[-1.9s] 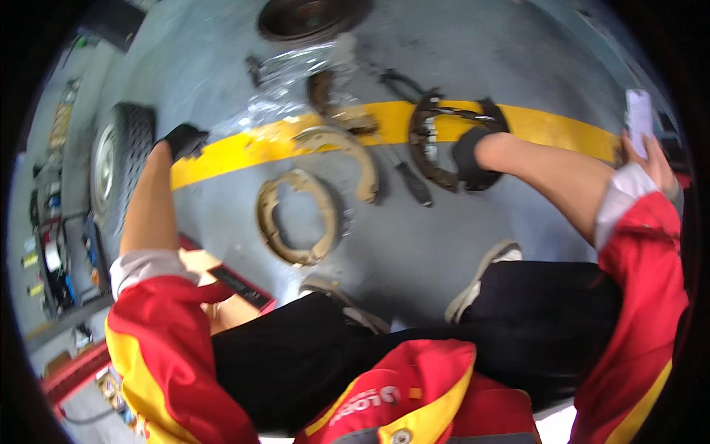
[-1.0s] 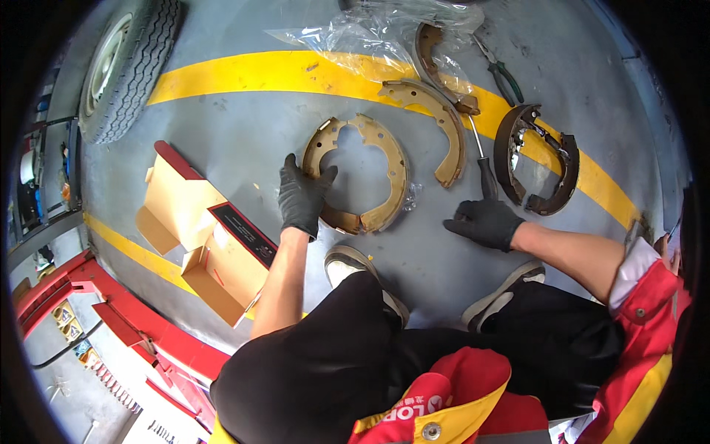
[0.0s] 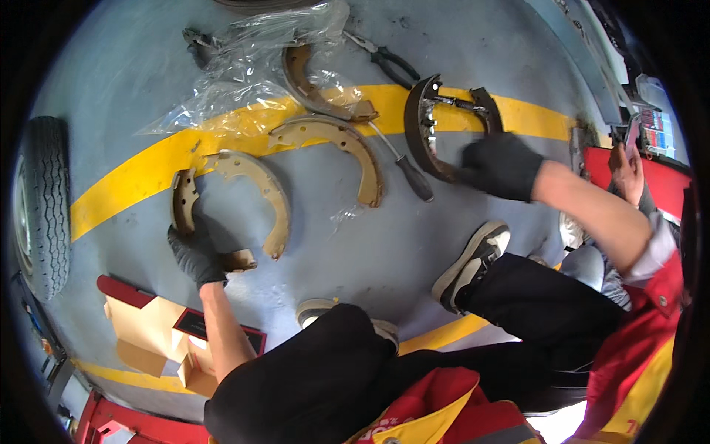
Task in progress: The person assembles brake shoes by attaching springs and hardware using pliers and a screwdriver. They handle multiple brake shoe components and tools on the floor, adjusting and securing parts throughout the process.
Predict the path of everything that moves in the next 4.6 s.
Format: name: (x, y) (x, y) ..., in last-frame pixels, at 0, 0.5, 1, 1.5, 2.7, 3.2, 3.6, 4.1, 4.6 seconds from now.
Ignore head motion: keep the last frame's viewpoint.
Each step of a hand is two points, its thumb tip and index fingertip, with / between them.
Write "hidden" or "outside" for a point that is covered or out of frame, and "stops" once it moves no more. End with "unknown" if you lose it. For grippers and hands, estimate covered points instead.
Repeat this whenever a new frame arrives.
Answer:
worn brake shoe assembly with spring: (449, 124) (476, 121) (476, 121) (476, 121) (476, 121) (476, 121) (476, 121) (476, 121) (455, 130)
gray-handled slip-joint pliers: (200, 47) (200, 47) (200, 47) (213, 43) (478, 123) (403, 186) (402, 164) (447, 156) (504, 144)
clear plastic bag: (286, 33) (286, 33) (286, 33) (286, 33) (402, 93) (356, 133) (328, 99) stops
left hand: (196, 214)/(182, 224) (191, 266)/(152, 258) (201, 274)/(179, 247) (170, 239)/(153, 242) (191, 192)/(156, 157) (240, 130)/(234, 126) (423, 129)/(410, 131) (408, 143)/(385, 136) (414, 136)/(395, 134)
right hand: (457, 174)/(476, 174) (400, 138)/(401, 125) (270, 83)/(247, 68) (213, 46)/(222, 40) (484, 166)/(474, 153) (428, 209)/(403, 175) (424, 195)/(405, 159) (475, 184)/(447, 155) (495, 147)/(495, 141)

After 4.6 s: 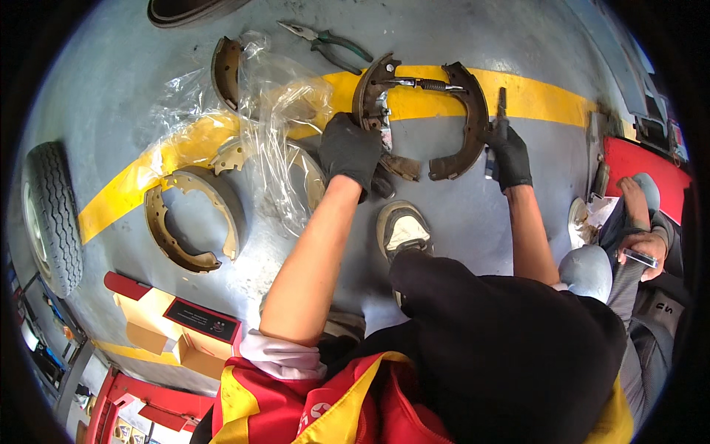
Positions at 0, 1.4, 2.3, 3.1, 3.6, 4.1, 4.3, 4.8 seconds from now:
worn brake shoe assembly with spring: (422, 117) (356, 123) (348, 133) (346, 131) (344, 134) (347, 139) (351, 140) (354, 139)
gray-handled slip-joint pliers: (498, 128) (453, 80) (376, 136) (383, 143) (384, 152) (385, 157) (389, 161) (396, 164)
left hand: (373, 126)/(355, 125) (308, 140)/(316, 117) (295, 120)/(314, 113) (273, 122)/(323, 112) (279, 119)/(331, 100) (312, 120)/(344, 122) (316, 119)/(343, 123) (333, 128)/(347, 129)
right hand: (482, 132)/(484, 124) (444, 112)/(442, 98) (396, 168)/(376, 156) (390, 141)/(382, 155) (416, 190)/(402, 173) (414, 194)/(396, 176) (413, 199)/(394, 177) (422, 205)/(400, 171)

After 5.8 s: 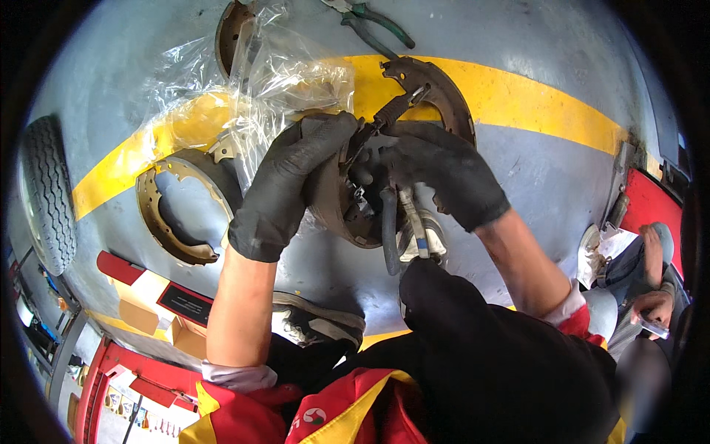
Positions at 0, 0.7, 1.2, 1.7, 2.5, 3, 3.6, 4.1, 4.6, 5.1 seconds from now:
worn brake shoe assembly with spring: (388, 139) (395, 140) (392, 145) (387, 149) (385, 146) (391, 147) (379, 148) (377, 162) (376, 152) (377, 155)
gray-handled slip-joint pliers: (397, 205) (387, 217) (392, 194) (429, 178) (423, 141) (413, 163) (424, 155) (433, 146) (426, 132) (414, 149)
left hand: (335, 107)/(354, 107) (332, 105)/(351, 112) (328, 111)/(350, 112) (328, 109)/(343, 105) (329, 110)/(343, 106) (333, 108)/(346, 110) (333, 105)/(352, 107) (357, 109)/(374, 106) (341, 108)/(358, 107) (339, 108)/(358, 104)
right hand: (402, 156)/(389, 140) (385, 127)/(364, 130) (386, 237)/(398, 197) (455, 222)/(432, 187) (472, 179)/(441, 152) (437, 197)/(421, 174) (475, 201)/(444, 187) (480, 166)/(453, 148) (499, 139)/(482, 139) (477, 146)/(442, 156)

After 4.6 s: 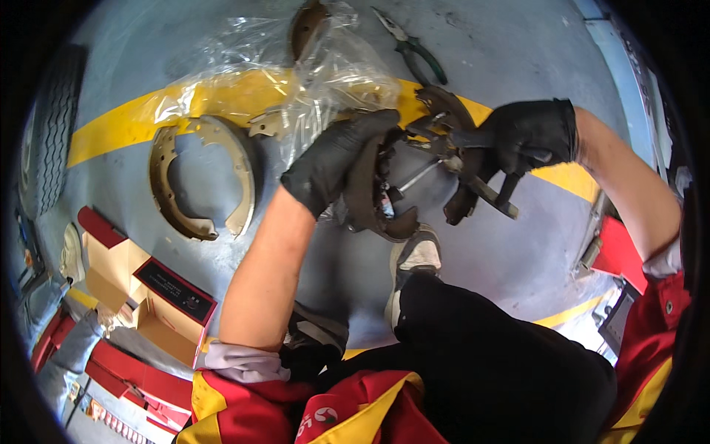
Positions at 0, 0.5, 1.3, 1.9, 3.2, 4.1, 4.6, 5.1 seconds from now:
worn brake shoe assembly with spring: (413, 161) (415, 162) (420, 159) (292, 257) (264, 257) (243, 273) (248, 272) (254, 266)
new tan brake shoe: (275, 122) (275, 122) (275, 122) (275, 122) (275, 122) (309, 119) (248, 30) (274, 41)
new tan brake shoe: (304, 33) (304, 33) (304, 33) (304, 33) (320, 43) (291, 168) (225, 125) (286, 178)
gray-handled slip-joint pliers: (457, 153) (457, 159) (518, 159) (486, 171) stops
clear plastic bag: (227, 72) (227, 72) (227, 72) (227, 72) (227, 72) (262, 94) (254, 48) (284, 84)
left hand: (397, 115)/(403, 121) (399, 114)/(406, 117) (409, 148)/(406, 125) (240, 263)/(247, 232) (218, 307)/(224, 270) (200, 322)/(204, 287) (207, 321)/(210, 291) (209, 315)/(215, 281)
right hand: (512, 170)/(498, 169) (501, 168)/(471, 172) (525, 174)/(525, 163) (395, 199)/(381, 165) (325, 79)/(330, 30) (328, 207)/(305, 157) (291, 154)/(255, 106) (326, 213)/(300, 178)

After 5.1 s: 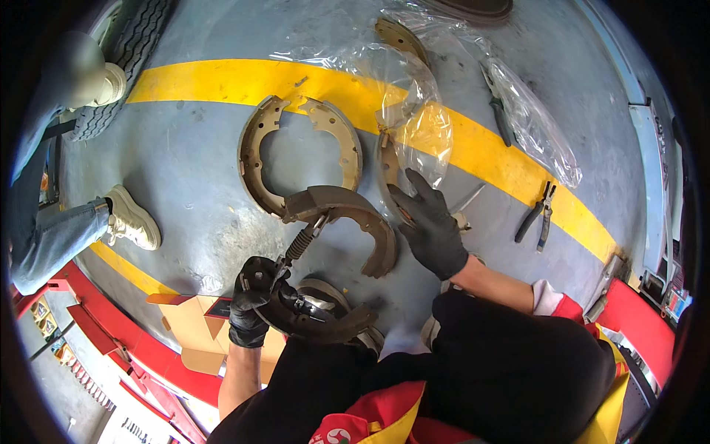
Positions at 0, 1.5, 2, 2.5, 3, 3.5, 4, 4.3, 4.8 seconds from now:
worn brake shoe assembly with spring: (322, 261) (326, 258) (298, 247) (339, 236) (357, 214) (349, 214) stops
new tan brake shoe: (390, 186) (377, 185) (322, 136) (316, 118) stops
clear plastic bag: (405, 105) (528, 67) stops
left hand: (263, 300)/(273, 267) (265, 291)/(277, 262) (244, 284)/(252, 254) (281, 262)/(296, 233) (300, 225)/(304, 206) (257, 211)/(257, 212) (375, 249)/(370, 242) (373, 244)/(362, 246) (372, 240)/(360, 245)
right hand: (403, 226)/(394, 190) (383, 199)/(393, 171) (318, 144)/(329, 131) (393, 186)/(392, 176) (400, 177)/(402, 165) (433, 179)/(430, 166) (476, 235)/(474, 221) (448, 232)/(451, 211) (416, 199)/(420, 194)

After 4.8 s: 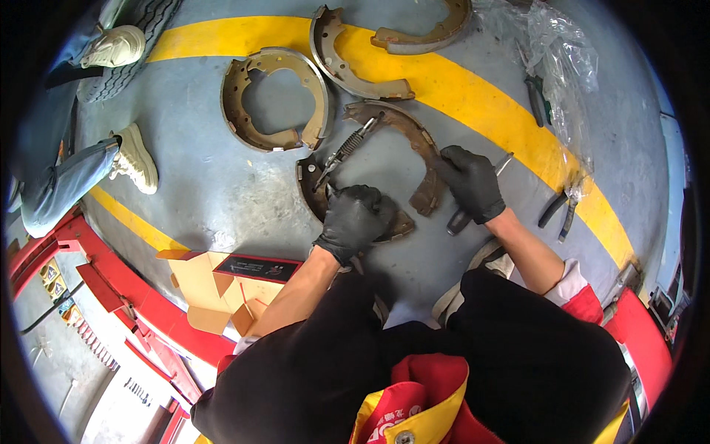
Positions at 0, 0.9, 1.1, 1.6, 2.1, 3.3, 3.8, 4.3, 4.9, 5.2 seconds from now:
new tan brake shoe: (338, 69) (385, 86) (382, 83) (408, 102) (419, 113) stops
left hand: (389, 202)/(377, 206) (383, 195)/(373, 196) (373, 176)/(366, 174) (368, 161)/(357, 148) (242, 177)/(236, 165) (234, 174)/(211, 177) stops
right hand: (438, 163)/(442, 160) (466, 103)/(457, 90) (427, 110)/(412, 84) (474, 133)/(445, 120) (503, 184)/(497, 177) (491, 161)/(482, 177) (491, 166)/(482, 176) (487, 163)/(478, 177) stops

